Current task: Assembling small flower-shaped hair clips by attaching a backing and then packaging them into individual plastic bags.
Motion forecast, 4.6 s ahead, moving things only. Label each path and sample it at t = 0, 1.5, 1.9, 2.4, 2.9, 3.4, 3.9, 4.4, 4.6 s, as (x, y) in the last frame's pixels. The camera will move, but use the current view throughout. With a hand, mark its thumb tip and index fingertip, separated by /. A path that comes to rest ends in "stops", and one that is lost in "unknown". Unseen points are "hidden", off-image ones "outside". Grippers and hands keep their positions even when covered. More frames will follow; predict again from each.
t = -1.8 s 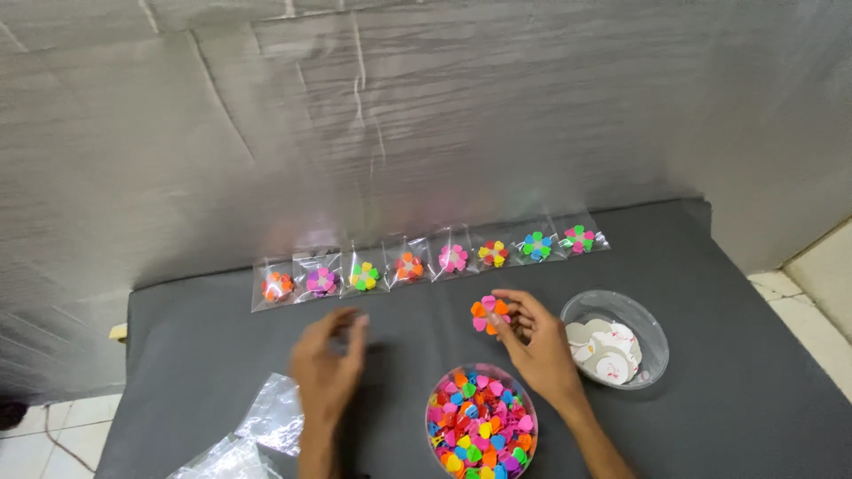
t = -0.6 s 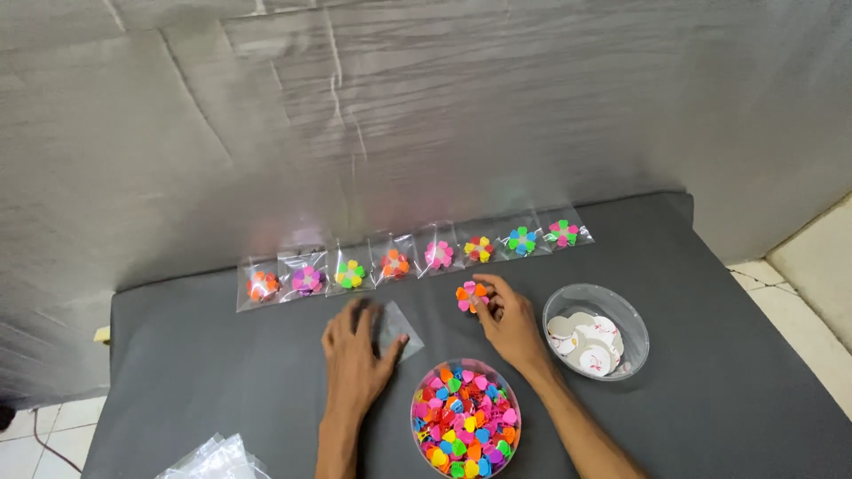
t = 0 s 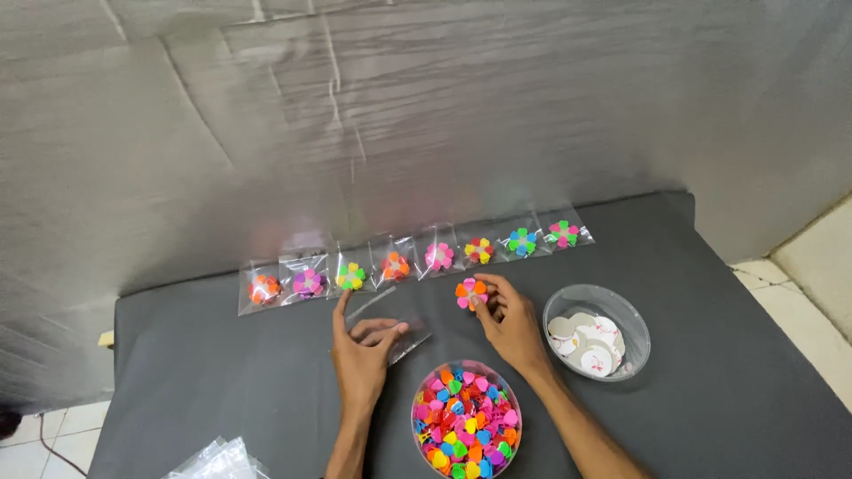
pink and orange flower of clips: (471, 294) (449, 313) (453, 312) (460, 308) (460, 312) (459, 312) (450, 317) (452, 324) (452, 323)
small clear plastic bag: (397, 333) (415, 338) (422, 327) (440, 332) (438, 333) (440, 331) (425, 332) stops
left hand: (404, 325)/(348, 288) (428, 335)/(396, 287) (425, 335)/(383, 285) (436, 346)/(409, 295) (436, 346)/(410, 298) (436, 348)/(428, 312) (412, 327)/(418, 318) (415, 328)/(407, 315) (416, 329)/(409, 317)
right hand: (473, 300)/(472, 281) (452, 319)/(449, 302) (457, 318)/(459, 302) (467, 314)/(463, 298) (468, 317)/(461, 298) (467, 316)/(456, 303) (454, 322)/(451, 313) (453, 331)/(450, 322) (451, 333)/(450, 324)

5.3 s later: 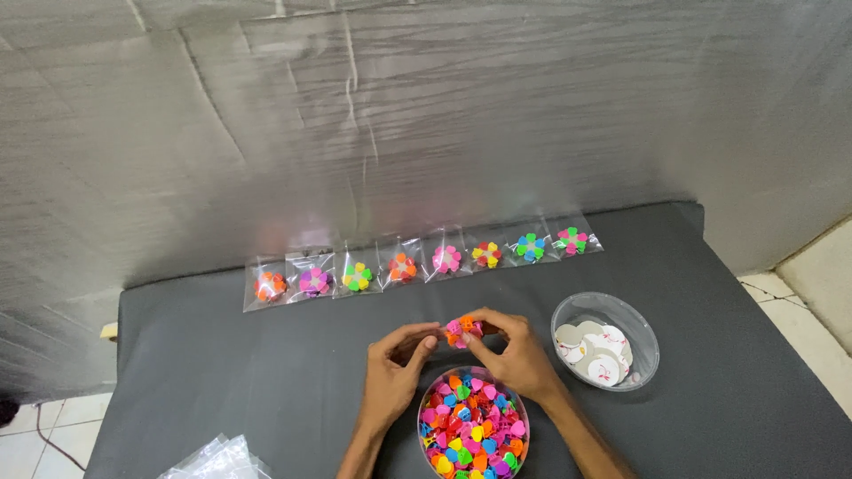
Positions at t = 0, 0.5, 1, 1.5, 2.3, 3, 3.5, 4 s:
pink and orange flower of clips: (463, 331) (468, 323) (460, 333) (459, 338) (432, 346) (432, 334) (425, 340) (432, 339)
left hand: (436, 338)/(444, 328) (428, 332)/(441, 330) (421, 327)/(432, 328) (421, 329)/(430, 327) (412, 323)/(419, 310) (436, 339)/(419, 305) (437, 342)/(414, 323) (430, 339)/(420, 309)
right hand: (460, 335)/(454, 327) (464, 333)/(462, 314) (455, 341)/(453, 333) (455, 340)/(455, 337) (446, 358)/(447, 345) (456, 342)/(449, 344) (455, 345)/(446, 333) (458, 337)/(446, 338)

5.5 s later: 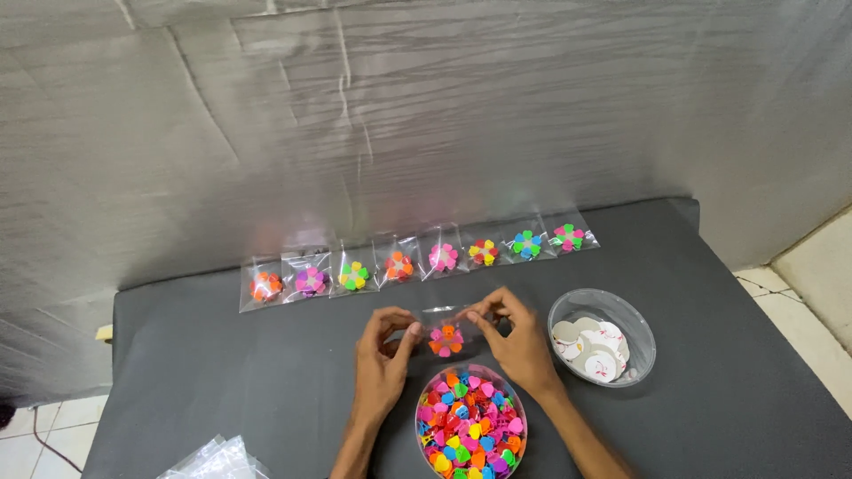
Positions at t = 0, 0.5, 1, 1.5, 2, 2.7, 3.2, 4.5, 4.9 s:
pink and orange flower of clips: (446, 341) (453, 342) (448, 332) (500, 270) (634, 234) (616, 229) (607, 230) stops
small clear plastic bag: (445, 333) (451, 334) (448, 331) (500, 266) (630, 229) (614, 225) (606, 226) stops
left hand: (416, 326)/(413, 320) (423, 337)/(428, 313) (419, 331)/(427, 324) (407, 322)/(390, 285) (419, 327)/(416, 301) (419, 328)/(423, 311) stops
right hand: (469, 317)/(479, 317) (462, 328)/(460, 301) (462, 327)/(457, 314) (514, 282)/(515, 266) (645, 239)/(654, 237) (639, 242)/(645, 227) (644, 243)/(647, 234) (578, 329)/(584, 341) (571, 360)/(583, 367)

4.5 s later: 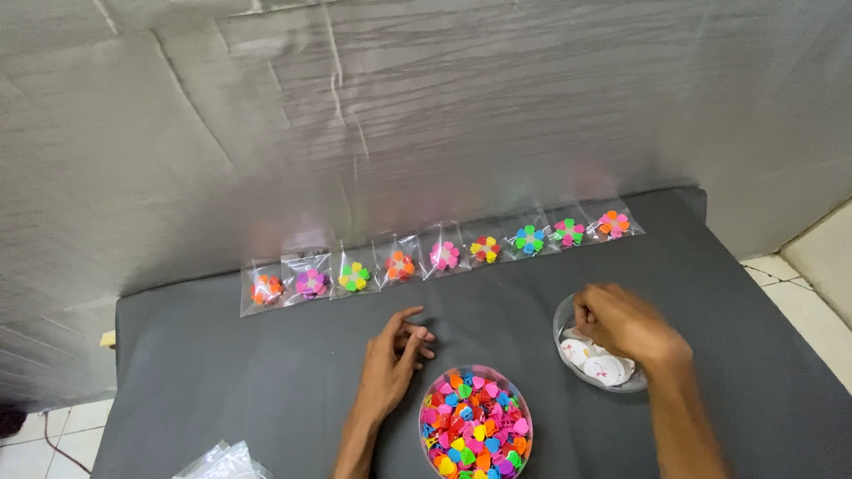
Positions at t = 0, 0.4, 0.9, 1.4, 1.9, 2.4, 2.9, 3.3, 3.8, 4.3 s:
round cardboard backing disc: hidden hidden (438, 368) (428, 328) (429, 329) (427, 328) (427, 330) (429, 331) (438, 338) (439, 340)
small red clip: hidden hidden hidden hidden hidden hidden hidden (460, 385) (460, 332) (453, 333)
left hand: (421, 328)/(425, 310) (423, 329)/(429, 313) (440, 348)/(449, 342) (421, 328)/(421, 310) (422, 328)/(419, 308) (421, 327)/(414, 304) (422, 329)/(426, 307) (425, 330)/(433, 319) (435, 336)/(439, 334) (437, 339)/(439, 335)
right hand: (583, 325)/(590, 337) (577, 357)/(590, 365) (449, 379)/(438, 366) (453, 412)/(448, 400) (466, 411)/(460, 401) (449, 416)/(440, 396) (458, 402)/(465, 392) (460, 388)/(464, 377) (458, 331)/(448, 326) (447, 346)/(450, 320)

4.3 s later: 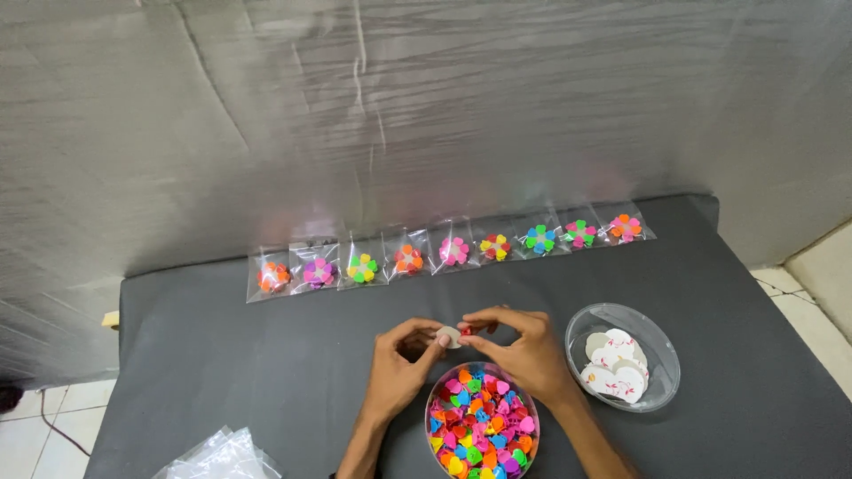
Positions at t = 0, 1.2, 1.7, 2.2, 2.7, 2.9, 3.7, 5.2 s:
round cardboard backing disc: (450, 337) (451, 341) (447, 333) (420, 316) (413, 314) (415, 315) (440, 326) (443, 330)
small red clip: (466, 330) (467, 339) (461, 333) (432, 325) (425, 322) (427, 323) (450, 338) (452, 345)
small pink clip: hidden hidden hidden hidden hidden hidden (470, 321) (455, 332)
left hand: (449, 335)/(450, 332) (449, 341)/(451, 334) (445, 335)/(448, 332) (421, 317)/(423, 300) (415, 314)/(417, 301) (417, 317)/(418, 300) (441, 332)/(443, 306) (445, 335)/(447, 310)
right hand: (459, 343)/(463, 317) (459, 350)/(461, 335) (460, 351)/(457, 314) (452, 394)/(454, 392) (460, 392)/(452, 396) (458, 402)/(449, 399) (469, 329)/(462, 313) (464, 330)/(457, 320)

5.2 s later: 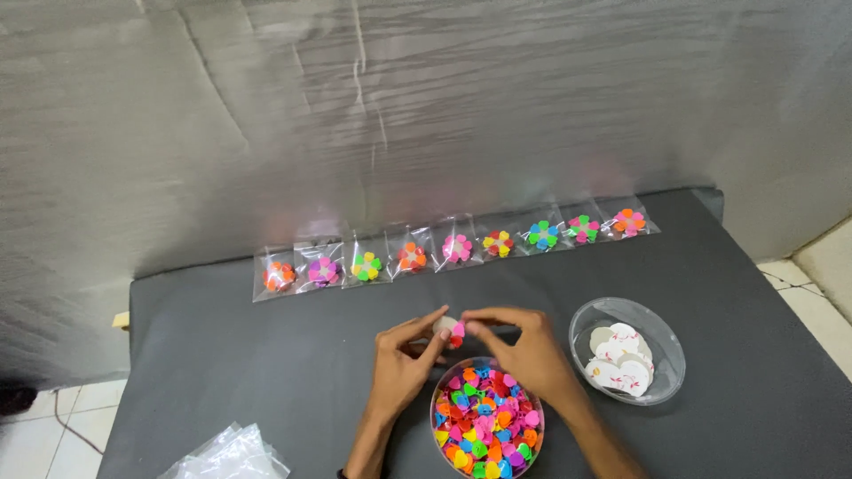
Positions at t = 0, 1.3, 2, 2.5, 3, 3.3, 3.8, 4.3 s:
round cardboard backing disc: (446, 327) (420, 307) (420, 306) (453, 321) (454, 321) (456, 324) (456, 328) (435, 311)
small red clip: (455, 342) hidden hidden (441, 330) (445, 334) (447, 334) (446, 336) (422, 315)
small pink clip: (458, 329) (434, 311) (434, 310) (458, 334) (460, 335) (462, 338) (462, 338) (430, 323)
small red clip: hidden hidden (467, 380) (477, 322) (472, 329) (473, 332) (471, 332) (444, 324)
left hand: (448, 332)/(450, 307) (427, 316)/(425, 291) (428, 317)/(421, 290) (449, 331)/(440, 302) (452, 333)/(454, 317) (455, 335)/(456, 318) (459, 338)/(457, 308) (432, 319)/(428, 289)
right hand: (467, 327)/(459, 317) (454, 404)/(448, 402) (464, 383)/(467, 384) (472, 333)/(473, 319) (468, 339)/(469, 325) (470, 339)/(471, 323) (469, 332)/(465, 322) (465, 391)/(451, 383)

